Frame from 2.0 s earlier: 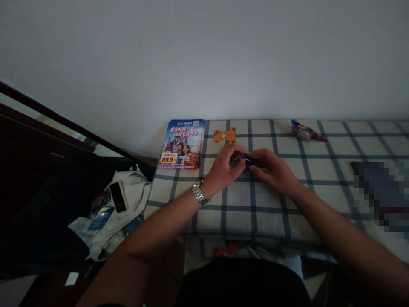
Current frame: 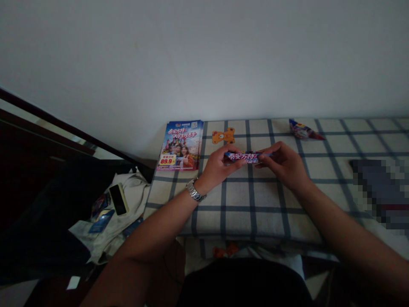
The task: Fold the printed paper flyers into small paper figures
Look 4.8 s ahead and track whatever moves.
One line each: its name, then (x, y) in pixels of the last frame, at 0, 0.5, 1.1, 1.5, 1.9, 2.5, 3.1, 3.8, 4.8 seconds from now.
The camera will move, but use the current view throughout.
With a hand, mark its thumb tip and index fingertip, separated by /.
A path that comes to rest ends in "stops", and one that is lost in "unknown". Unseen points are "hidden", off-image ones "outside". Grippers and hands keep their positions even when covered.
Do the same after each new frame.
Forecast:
folded printed paper boat: (245, 158) (248, 159) (247, 159) (248, 162) (247, 162) (249, 159) (253, 163) (248, 162) (248, 163)
left hand: (247, 163)/(241, 155) (247, 162)/(244, 152) (246, 160)/(245, 156) (246, 161)/(244, 159) (246, 161)/(245, 159) (242, 155)/(246, 153) (250, 171)/(253, 164) (247, 166)/(248, 163) (249, 165)/(247, 165)
right hand: (260, 158)/(265, 156) (254, 164)/(257, 157) (255, 162)/(257, 157) (253, 163)/(253, 160) (253, 163)/(254, 161) (256, 160)/(257, 159) (254, 163)/(255, 159) (258, 158)/(252, 162) (252, 165)/(252, 164)

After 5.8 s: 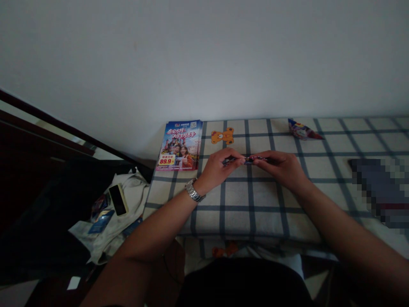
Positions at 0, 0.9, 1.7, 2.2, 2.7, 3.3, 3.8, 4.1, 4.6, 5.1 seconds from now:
right hand: (253, 163)/(251, 158) (254, 163)/(252, 161) (252, 167)/(252, 170) (251, 167)/(249, 168) (254, 164)/(252, 163) (254, 164)/(252, 163) (256, 161)/(253, 161) (257, 160)/(255, 156) (254, 163)/(252, 161) (254, 163)/(252, 159)

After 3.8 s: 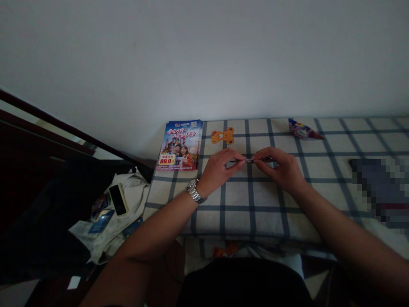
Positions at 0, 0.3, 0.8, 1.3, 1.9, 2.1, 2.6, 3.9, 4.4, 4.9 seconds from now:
left hand: (244, 162)/(246, 162) (242, 159)/(241, 160) (244, 165)/(246, 162) (242, 162)/(242, 163) (243, 163)/(243, 165) (243, 164)/(244, 164) (244, 166)/(245, 166) (241, 157)/(240, 154) (238, 154)/(237, 153) (241, 159)/(240, 159)
right hand: (256, 161)/(254, 161) (257, 160)/(256, 156) (254, 163)/(252, 161) (255, 163)/(253, 159) (256, 162)/(256, 162) (255, 162)/(255, 161) (253, 166)/(252, 164) (258, 159)/(259, 157) (258, 158)/(257, 154) (262, 156)/(261, 154)

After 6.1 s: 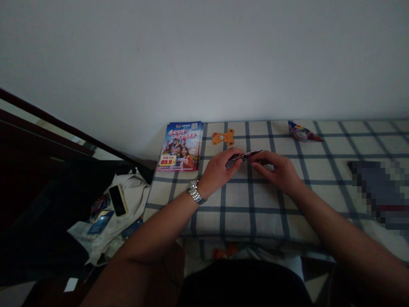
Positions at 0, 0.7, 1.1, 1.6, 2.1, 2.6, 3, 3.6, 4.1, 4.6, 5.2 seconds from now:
left hand: (242, 161)/(244, 158) (249, 167)/(249, 160) (252, 168)/(249, 160) (249, 168)/(247, 160) (250, 168)/(246, 159) (248, 168)/(244, 154) (252, 169)/(245, 150) (251, 165)/(246, 151) (247, 159)/(245, 150) stops

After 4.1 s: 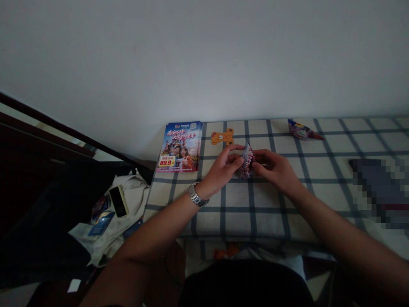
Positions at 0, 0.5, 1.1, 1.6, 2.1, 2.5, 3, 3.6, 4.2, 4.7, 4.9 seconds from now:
right hand: (251, 165)/(249, 157) (249, 167)/(248, 155) (252, 166)/(249, 154) (251, 164)/(249, 154) (253, 163)/(250, 154) (252, 163)/(254, 155) (255, 162)/(259, 166) (257, 163)/(263, 168) (255, 159)/(257, 161) (251, 163)/(251, 153) (252, 163)/(251, 152)

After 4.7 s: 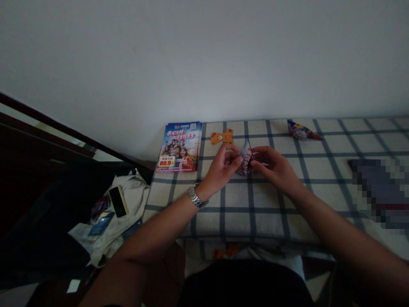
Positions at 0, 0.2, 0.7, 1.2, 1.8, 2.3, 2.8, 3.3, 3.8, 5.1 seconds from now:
folded printed paper boat: (245, 158) (247, 157) (248, 156) (247, 158) (249, 157) (248, 157) (243, 154) (240, 149) (242, 156) (248, 163)
left hand: (245, 158)/(238, 153) (245, 159)/(240, 156) (243, 162)/(239, 162) (239, 164)/(238, 166) (241, 164)/(240, 166) (240, 163)/(238, 164) (240, 157)/(234, 154) (231, 151)/(230, 142) (234, 153)/(235, 151) (233, 153)/(234, 151)
right hand: (251, 163)/(250, 153) (251, 163)/(250, 152) (252, 162)/(255, 154) (250, 163)/(253, 154) (249, 166)/(249, 164) (250, 166)/(251, 165) (250, 169)/(253, 158) (252, 164)/(254, 159) (256, 162)/(255, 160) (294, 139)/(299, 130)

